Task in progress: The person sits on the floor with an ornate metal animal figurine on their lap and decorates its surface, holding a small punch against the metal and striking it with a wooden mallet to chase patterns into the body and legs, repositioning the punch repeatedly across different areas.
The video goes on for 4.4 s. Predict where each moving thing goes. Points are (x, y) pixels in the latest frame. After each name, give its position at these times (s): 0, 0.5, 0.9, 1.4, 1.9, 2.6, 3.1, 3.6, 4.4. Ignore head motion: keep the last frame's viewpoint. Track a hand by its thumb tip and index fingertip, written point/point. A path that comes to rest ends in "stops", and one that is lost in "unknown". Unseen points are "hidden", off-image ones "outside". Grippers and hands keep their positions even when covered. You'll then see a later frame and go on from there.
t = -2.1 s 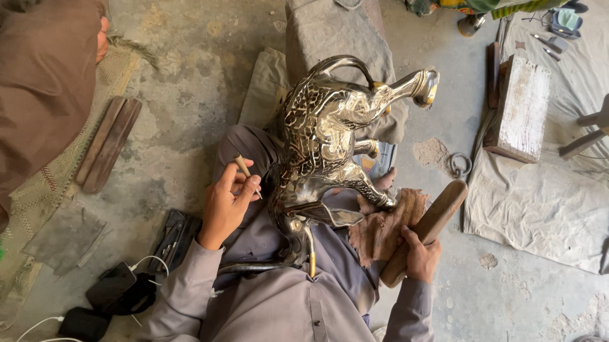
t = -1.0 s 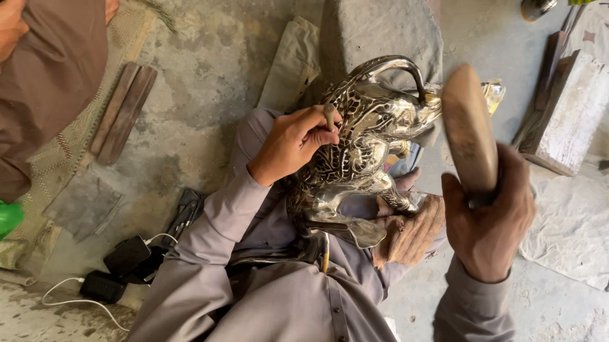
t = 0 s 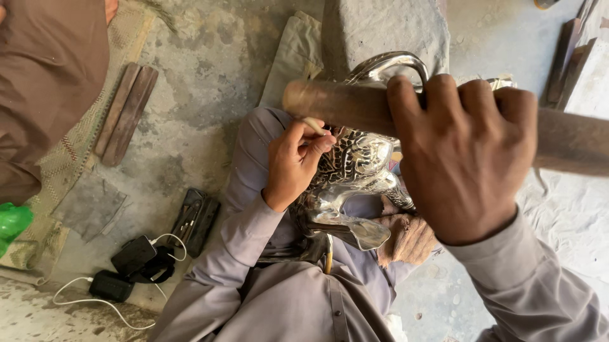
wooden mallet stick: (447, 122) (498, 189) (494, 216) outside (584, 65) (576, 95) (562, 109) (584, 171) (577, 213)
small metal punch: (317, 127) (315, 114) (420, 89) (466, 90) (459, 85) (447, 90) (452, 93) (447, 146) hidden
left hand: (329, 138)/(321, 128) (330, 120)/(323, 111) (434, 108)/(431, 71) (475, 104)/(474, 82) (470, 103)/(465, 80) (458, 104)/(447, 92) (465, 105)/(451, 95) (457, 154)/(462, 138) (413, 154)/(430, 145)
right hand: (418, 90)/(411, 81) (465, 207)/(474, 211) (457, 227)/(465, 226) (556, 145)/(597, 133) (605, 96)/outside (595, 111)/outside (587, 132)/(603, 114) (552, 198)/(597, 178) (583, 209)/(599, 204)

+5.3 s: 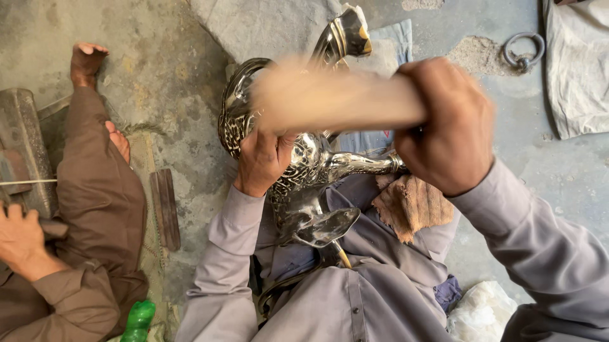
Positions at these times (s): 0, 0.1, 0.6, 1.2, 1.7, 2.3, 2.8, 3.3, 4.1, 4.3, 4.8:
wooden mallet stick: (376, 100) (399, 101) (367, 97) (414, 90) (404, 89) (361, 91) (407, 92) (410, 97) (396, 67) (369, 77) (376, 59)
small metal punch: hidden hidden hidden hidden hidden hidden hidden (276, 112) (280, 109) (276, 105) (274, 100)
left hand: (296, 129)/(281, 117) (295, 130)/(281, 115) (290, 127)/(282, 117) (288, 126)/(279, 113) (288, 126)/(276, 114) (287, 125)/(276, 112) (281, 122)/(272, 113) (294, 117)/(280, 101) (292, 119)/(282, 99) (285, 117)/(278, 89) (285, 114)/(276, 88)
right hand: (402, 103)/(400, 86) (410, 108)/(400, 78) (397, 103)/(394, 73) (396, 87)/(393, 65) (403, 90)/(388, 68) (381, 89)/(382, 74) (399, 95)/(391, 65) (414, 96)/(398, 70) (391, 103)/(390, 64) (382, 86)/(381, 53) (376, 89)/(372, 64)

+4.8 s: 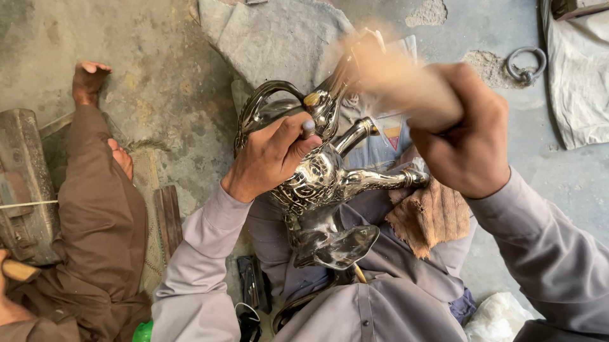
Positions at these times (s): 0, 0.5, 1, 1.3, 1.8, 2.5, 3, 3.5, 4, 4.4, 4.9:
wooden mallet stick: (419, 90) (416, 84) (421, 80) (446, 65) (452, 64) (426, 97) (423, 107) (436, 114) (474, 197) (474, 211) (468, 216)
small metal punch: (307, 128) (305, 126) (303, 124) (301, 122) (296, 118) (293, 120) (292, 121) (215, 143) (240, 235) (283, 260) (280, 260)
left hand: (317, 141)/(310, 117) (316, 140)/(308, 111) (313, 139)/(306, 113) (308, 134)/(303, 111) (307, 132)/(298, 108) (305, 132)/(296, 108) (304, 131)/(297, 104) (228, 147)/(225, 130) (246, 231)/(239, 221) (288, 256)/(298, 257) (336, 285)/(337, 280)
right hand: (417, 118)/(415, 95) (415, 115)/(420, 86) (420, 118)/(422, 85) (431, 108)/(431, 76) (414, 103)/(427, 64) (429, 91)/(425, 74) (425, 107)/(417, 86) (423, 147)/(447, 126) (450, 204)/(458, 198) (447, 218)/(453, 213) (441, 223)/(447, 220)

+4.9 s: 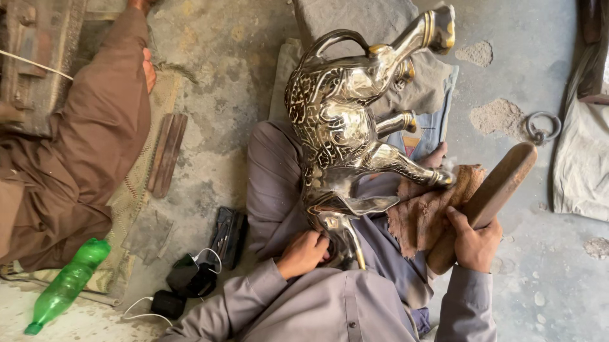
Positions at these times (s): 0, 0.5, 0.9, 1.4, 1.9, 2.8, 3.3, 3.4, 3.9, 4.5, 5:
wooden mallet stick: (481, 208) (481, 199) (481, 192) (486, 189) (489, 186) (491, 76) (456, 63) (489, 65) (475, 71) (481, 76) (479, 80)
small metal punch: (290, 197) (288, 195) (287, 194) (297, 136) (335, 93) (365, 92) (354, 106) hidden hidden hidden (355, 96)
ornate metal elephant figurine: (338, 128) (337, 137) (350, 146) stops
left hand: (333, 240)/(332, 238) (334, 241)/(334, 243) (286, 202)/(282, 198) (305, 138)/(292, 125) (348, 98)/(333, 72) (378, 95)/(370, 85) (366, 103)/(358, 96) (365, 105)/(356, 97) (366, 105)/(356, 99) (361, 108)/(355, 98) (370, 101)/(359, 96)
right hand: (454, 209)/(459, 209) (451, 204)/(455, 203) (450, 198)/(455, 196) (454, 198)/(459, 194) (457, 195)/(460, 192) (505, 82)/(490, 57) (488, 78)/(478, 41) (495, 71)/(483, 36) (481, 76)/(481, 53) (495, 79)/(483, 60) (470, 97)/(499, 65)

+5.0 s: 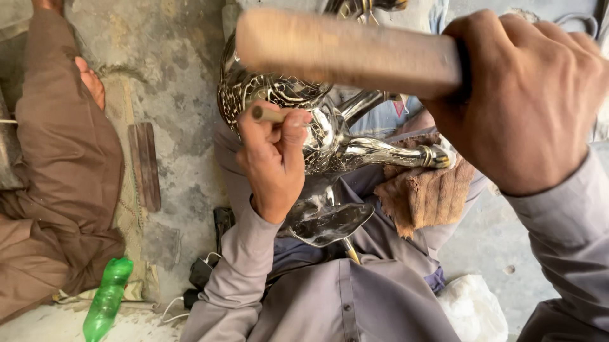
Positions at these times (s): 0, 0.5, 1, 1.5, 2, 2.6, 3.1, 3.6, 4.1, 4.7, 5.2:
wooden mallet stick: (433, 66) (377, 68) (373, 78) (333, 66) (405, 83) (398, 84) (416, 92) (488, 97) (479, 118) (477, 99) (492, 102)
small metal punch: (274, 115) (295, 114) (289, 122) (290, 106) hidden hidden hidden (364, 108) (360, 101) (332, 92) (327, 101)
left hand: (295, 119)/(281, 112) (313, 112)/(296, 100) (306, 109)/(299, 106) (308, 109)/(300, 107) (310, 110)/(301, 111) (314, 108)/(302, 109) (323, 111)/(311, 106) (368, 126)/(371, 91) (364, 118)/(363, 86) (344, 109)/(338, 78) (340, 112)/(333, 88)
right hand: (426, 90)/(459, 41) (432, 92)/(412, 23) (413, 82)/(392, 37) (415, 80)/(399, 36) (416, 78)/(411, 54) (428, 77)/(425, 52) (451, 107)/(443, 63) (477, 149)/(506, 98) (488, 139)/(495, 102) (484, 139)/(499, 93) (489, 108)/(489, 55)

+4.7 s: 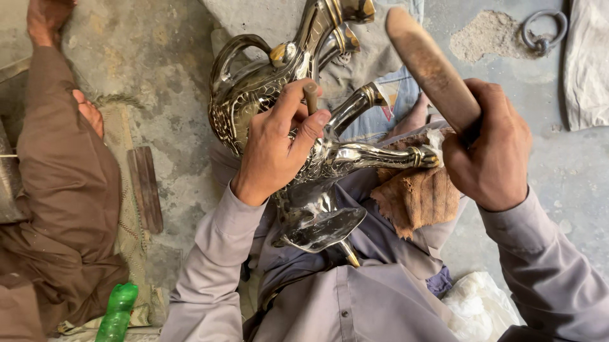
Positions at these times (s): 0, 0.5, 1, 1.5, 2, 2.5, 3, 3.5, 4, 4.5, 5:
wooden mallet stick: (447, 95) (456, 96) (436, 117) (401, 108) (400, 113) (396, 121) (392, 123) (385, 126) (371, 128) (395, 112) (374, 119)
small metal punch: (311, 100) (309, 108) (300, 128) (293, 146) hidden hidden hidden hidden hidden (307, 149) (310, 150)
left hand: (324, 114)/(316, 86) (322, 118)/(313, 96) (309, 124)/(298, 118) (313, 147)/(298, 138) (310, 150)/(301, 141) (314, 149)/(302, 134) (314, 149)/(304, 136) (318, 152)/(305, 135) (318, 153)/(308, 136) (320, 155)/(311, 140) (321, 157)/(313, 137)
right hand: (459, 131)/(465, 87) (455, 101)/(446, 54) (447, 108)/(444, 72) (423, 119)/(420, 83) (396, 120)/(384, 89) (393, 120)/(380, 88) (406, 127)/(388, 94) (408, 134)/(389, 95) (394, 134)/(387, 100) (397, 142)/(399, 104) (409, 134)/(400, 103)

